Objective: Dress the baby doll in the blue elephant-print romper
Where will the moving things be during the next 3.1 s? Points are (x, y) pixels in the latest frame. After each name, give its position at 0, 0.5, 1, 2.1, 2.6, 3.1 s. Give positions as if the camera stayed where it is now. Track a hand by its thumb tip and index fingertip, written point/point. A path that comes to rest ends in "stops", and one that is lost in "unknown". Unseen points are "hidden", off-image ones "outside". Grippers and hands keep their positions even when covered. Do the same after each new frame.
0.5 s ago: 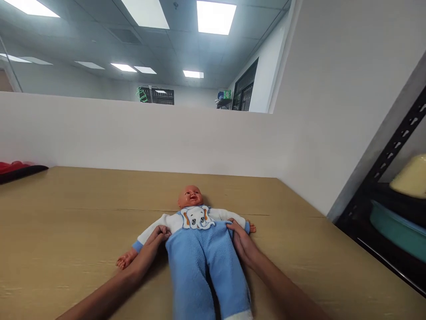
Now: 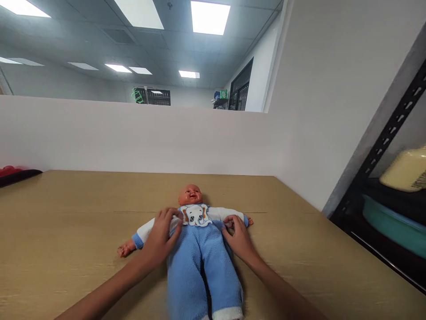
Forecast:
baby doll in blue elephant-print romper: (198, 235) (196, 235) (198, 227) (166, 231) (169, 232) (169, 233)
left hand: (183, 222)/(184, 222) (228, 223)/(228, 213) (214, 186)/(213, 185) (173, 176)/(178, 181) unknown
right hand: (223, 229)/(225, 224) (246, 219)/(248, 219) (215, 235)/(216, 231) (174, 230)/(178, 223) (177, 224)/(178, 210) (187, 221)/(192, 223)

